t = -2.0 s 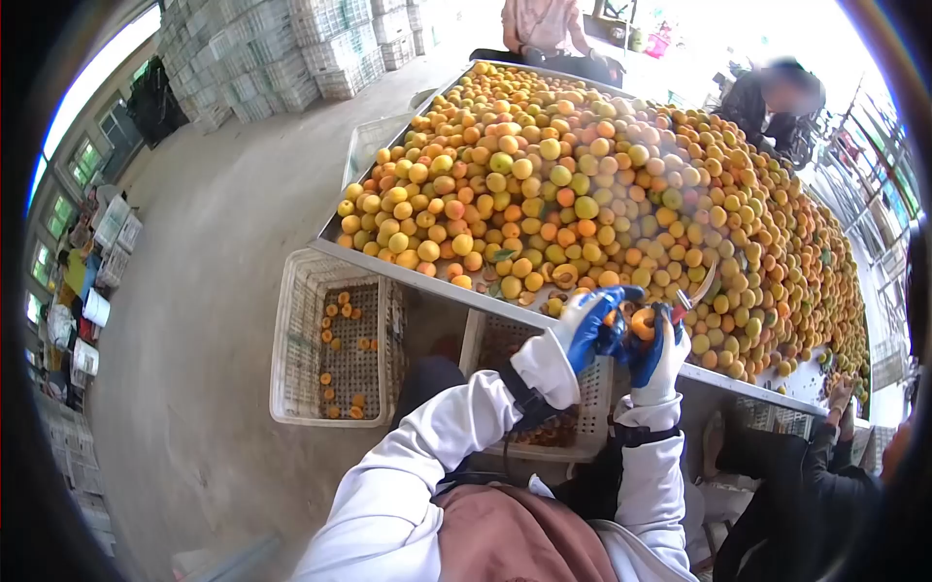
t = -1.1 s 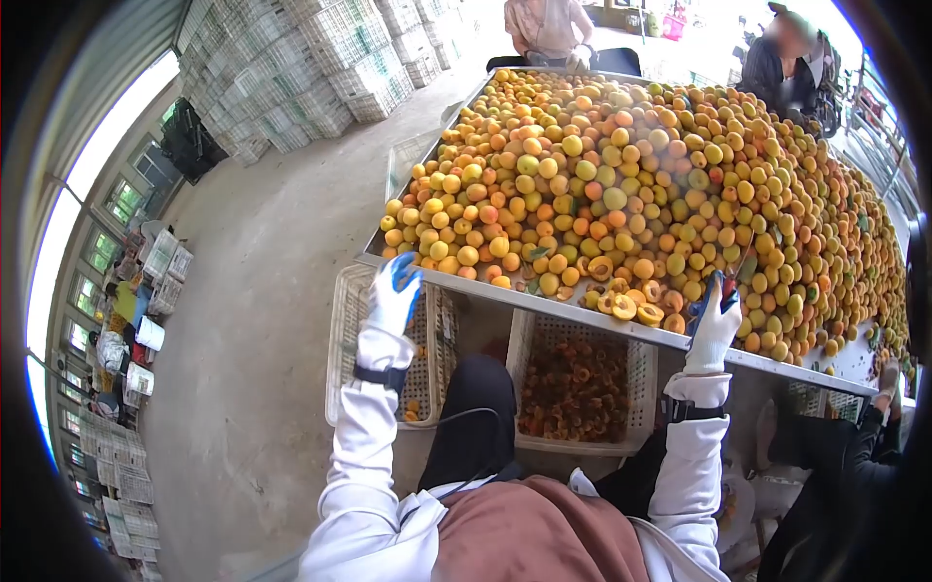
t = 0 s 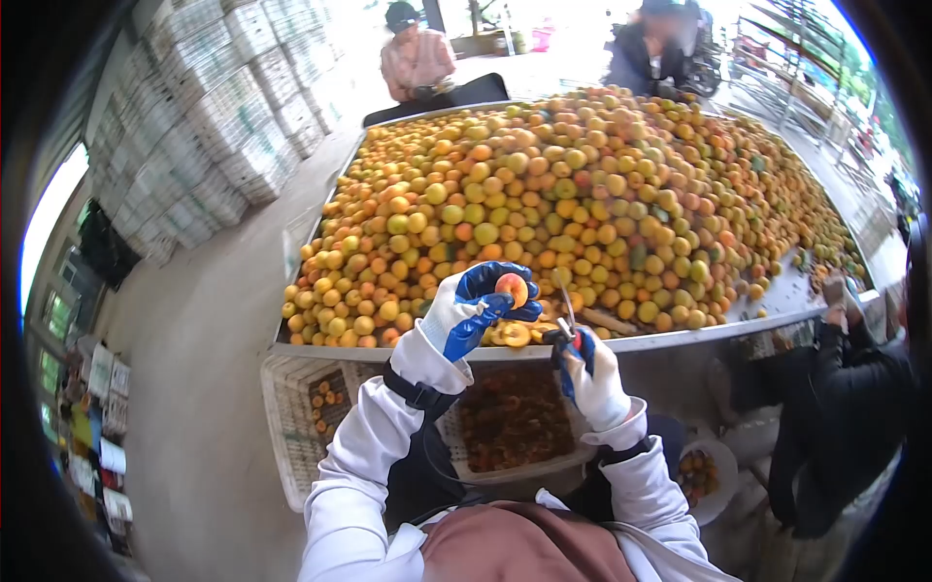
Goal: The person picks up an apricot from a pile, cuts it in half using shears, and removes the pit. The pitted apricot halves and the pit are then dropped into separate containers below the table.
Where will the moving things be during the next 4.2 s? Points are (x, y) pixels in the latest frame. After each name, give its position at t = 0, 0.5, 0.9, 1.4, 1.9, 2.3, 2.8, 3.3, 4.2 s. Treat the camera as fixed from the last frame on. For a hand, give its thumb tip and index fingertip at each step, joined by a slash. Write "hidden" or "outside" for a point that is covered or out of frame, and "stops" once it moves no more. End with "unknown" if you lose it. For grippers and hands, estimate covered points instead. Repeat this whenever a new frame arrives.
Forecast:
red-handled cutter with curved blade: (572, 329) (665, 385) (694, 430) (701, 433) (686, 437) (657, 420) (573, 335) (553, 273) (529, 274)
red-blushed apricot: (511, 291) (692, 363) (783, 458) (783, 478) (769, 486) (749, 473) (616, 398) (446, 276) (514, 289)
left hand: (505, 298)/(520, 271) (670, 360)/(674, 334) (716, 405)/(718, 383) (729, 418)/(737, 385) (706, 409)/(710, 393) (669, 398)/(673, 391) (573, 322)/(575, 328) (490, 284)/(478, 272) (512, 307)/(501, 296)
right hand: (564, 352)/(556, 341) (658, 404)/(652, 406) (684, 444)/(691, 441) (693, 443)/(693, 438) (680, 450)/(676, 440) (648, 432)/(637, 425) (569, 353)/(551, 379) (543, 285)/(528, 287) (518, 286)/(513, 279)

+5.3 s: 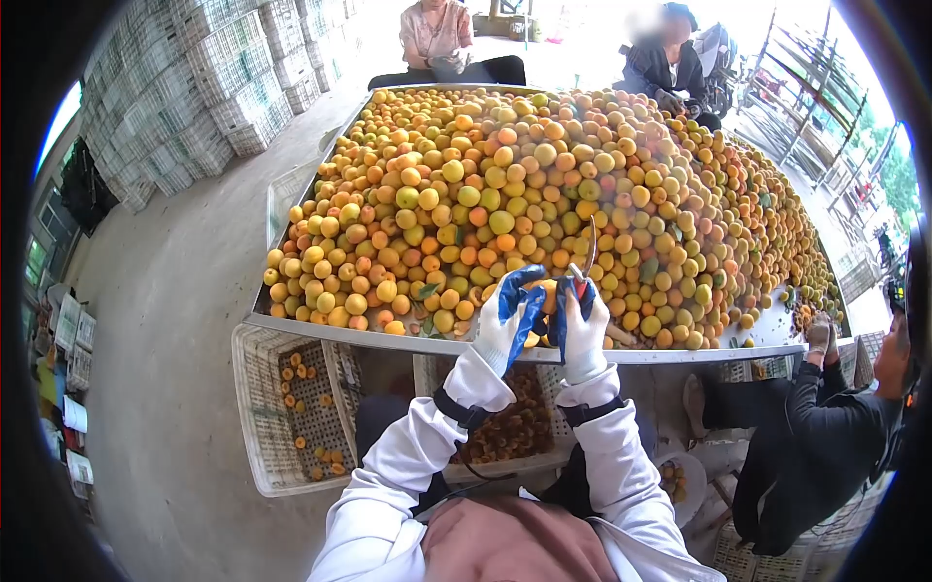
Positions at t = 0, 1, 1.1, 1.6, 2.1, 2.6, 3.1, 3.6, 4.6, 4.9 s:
red-handled cutter with curved blade: (584, 276) (541, 306) (541, 307) (536, 302) (534, 304) (577, 283) (606, 306) (557, 328) (578, 301) (636, 282)
yellow-orange apricot: hidden (514, 261) (512, 260) (526, 283) (524, 288) (555, 325) (570, 318) (538, 338) (560, 311) (547, 306)
left hand: (537, 293)/(540, 284) (516, 282)/(514, 241) (513, 280)/(510, 240) (524, 283)/(533, 281) (524, 280)/(528, 277) (563, 332)/(557, 303) (561, 318)/(564, 293) (532, 310)/(549, 328) (534, 296)/(563, 298) (544, 286)/(561, 283)
right hand: (565, 287)/(561, 277) (543, 322)/(535, 326) (542, 323)/(534, 326) (536, 321)/(524, 320) (525, 320)/(518, 315) (573, 291)/(556, 294) (583, 302)/(573, 305) (541, 319)/(558, 320) (533, 319)/(571, 296) (606, 270)/(613, 278)

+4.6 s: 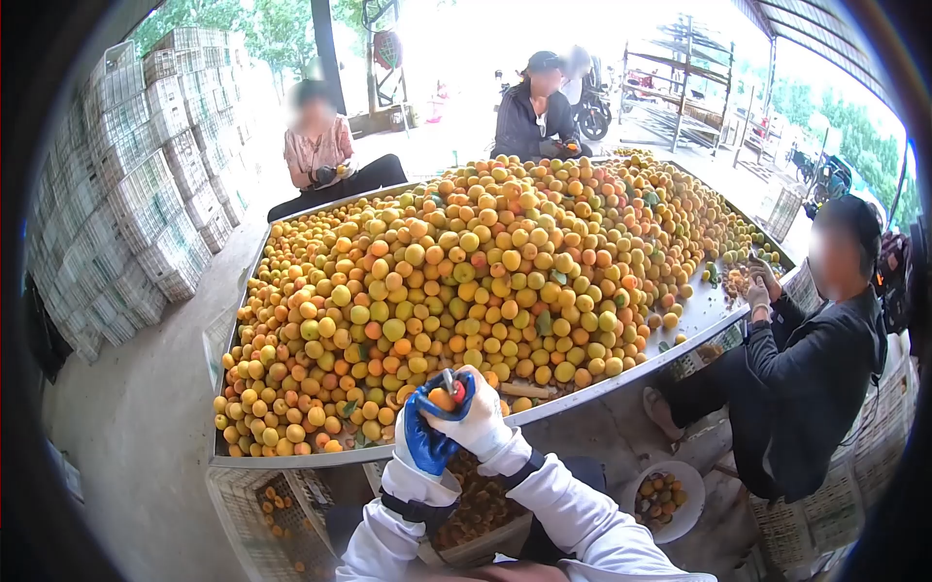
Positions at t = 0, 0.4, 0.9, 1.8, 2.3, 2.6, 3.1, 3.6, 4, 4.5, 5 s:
red-handled cutter with curved blade: (453, 386) (507, 349) (478, 384) (492, 361) (467, 369) (464, 372) (489, 379) (447, 399) (448, 398) (442, 398) (436, 395)
yellow-orange apricot: (441, 399) (431, 398) (397, 427) hidden hidden hidden hidden hidden hidden hidden hidden
orange apricot: hidden hidden hidden hidden hidden (383, 348) (437, 357) (412, 370) (424, 379) stops
left hand: (416, 393)/(444, 386) (419, 383)/(440, 373) (381, 400)/(402, 394) (389, 385)/(386, 362) (399, 366)/(388, 335) (386, 357)/(380, 331) (441, 370)/(432, 340) (412, 383)/(414, 354) (423, 392)/(426, 368) (415, 379)/(430, 370) (424, 380)/(434, 380)
right hand: (418, 413)/(445, 384) (473, 349)/(485, 353) (459, 390)/(463, 374) (477, 365)/(479, 374) (468, 385)/(481, 374) (471, 399)/(479, 378) (487, 391)/(488, 388) (445, 417)/(451, 415) (451, 417)/(446, 412) (440, 417)/(434, 411) (433, 414)/(429, 412)

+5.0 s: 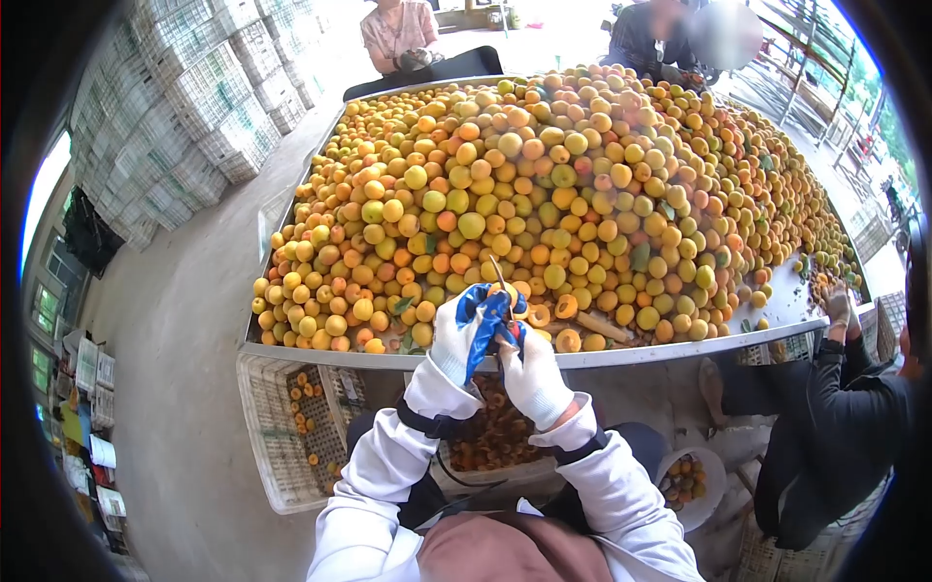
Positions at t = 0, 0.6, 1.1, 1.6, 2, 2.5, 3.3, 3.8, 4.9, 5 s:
red-handled cutter with curved blade: (510, 314) (508, 316) (498, 316) (541, 308) (539, 299) (536, 293) (537, 293) (565, 284) (523, 300) (503, 309)
orange apricot: (502, 297) (500, 289) (501, 299) (475, 292) (518, 336) (516, 330) (492, 311) (377, 310) hidden hidden
left hand: (503, 295)/(513, 297) (495, 292)/(509, 277) (483, 289)/(511, 300) (471, 286)/(482, 284) (511, 353)/(513, 309) (525, 347)/(511, 301) (449, 278)/(487, 289) (350, 287)/(375, 291) (437, 299)/(437, 278) (430, 291)/(430, 255)
right hand: (501, 337)/(496, 333) (498, 336)/(492, 333) (491, 332)/(484, 332) (518, 324)/(522, 318) (529, 318)/(510, 325) (527, 305)/(513, 324) (522, 307)/(507, 311) (543, 297)/(550, 292) (519, 320)/(521, 314) (506, 327)/(509, 320)

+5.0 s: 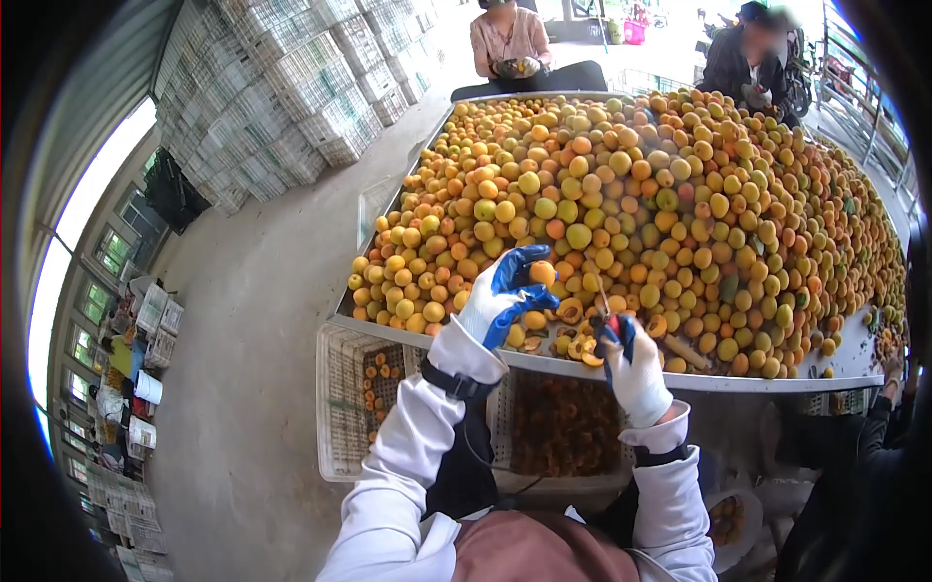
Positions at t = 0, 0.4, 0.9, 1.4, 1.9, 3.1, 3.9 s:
red-handled cutter with curved blade: (607, 316) (588, 327) (585, 328) (585, 328) (584, 326) (622, 304) (622, 317)
small golden apricot: (542, 274) (555, 282) (565, 301) (570, 303) (566, 304) (597, 339) (601, 334)
left hand: (542, 290)/(545, 257) (554, 297)/(558, 260) (558, 310)/(563, 283) (560, 300)/(577, 295) (570, 311)/(574, 285) (600, 350)/(600, 298) (591, 357)/(589, 321)
right hand: (607, 333)/(610, 327) (587, 349)/(589, 342) (577, 354)/(578, 339) (577, 346)/(574, 340) (574, 348)/(573, 346) (616, 319)/(600, 313) (605, 335)/(609, 318)

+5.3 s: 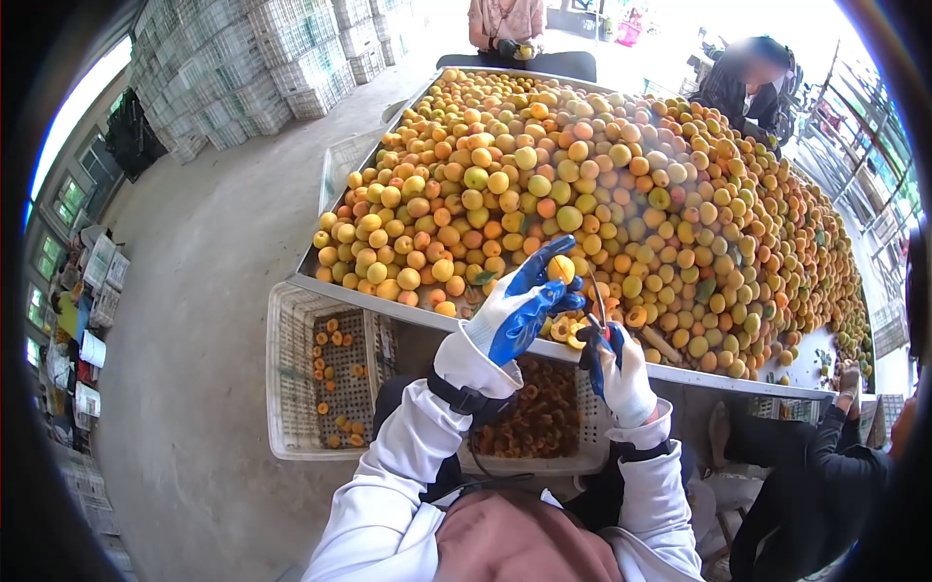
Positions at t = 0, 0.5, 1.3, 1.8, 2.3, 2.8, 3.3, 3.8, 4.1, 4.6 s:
red-handled cutter with curved blade: (603, 323) (591, 335) (590, 322) (577, 318) (586, 307) (638, 298) (654, 292) (649, 299) (647, 300) (640, 306)
yellow apricot: (561, 269) (565, 280) (578, 294) (572, 293) (572, 276) (575, 290) (579, 262) hidden hidden hidden
left hand: (556, 275)/(567, 247) (567, 301)/(573, 259) (580, 300)/(590, 276) (574, 288)/(582, 288) (557, 272)/(575, 276) (579, 290)/(579, 279) (579, 265)/(581, 250) (426, 284)/(421, 247) (546, 265)/(566, 245) (541, 258)/(537, 238)
right hand: (604, 340)/(593, 333) (604, 357)/(587, 345) (590, 344)/(580, 337) (568, 337)/(559, 328) (585, 318)/(567, 336) (636, 300)/(613, 307) (644, 303)/(627, 305) (638, 309)/(624, 300) (632, 311)/(625, 304) (632, 317)/(623, 311)

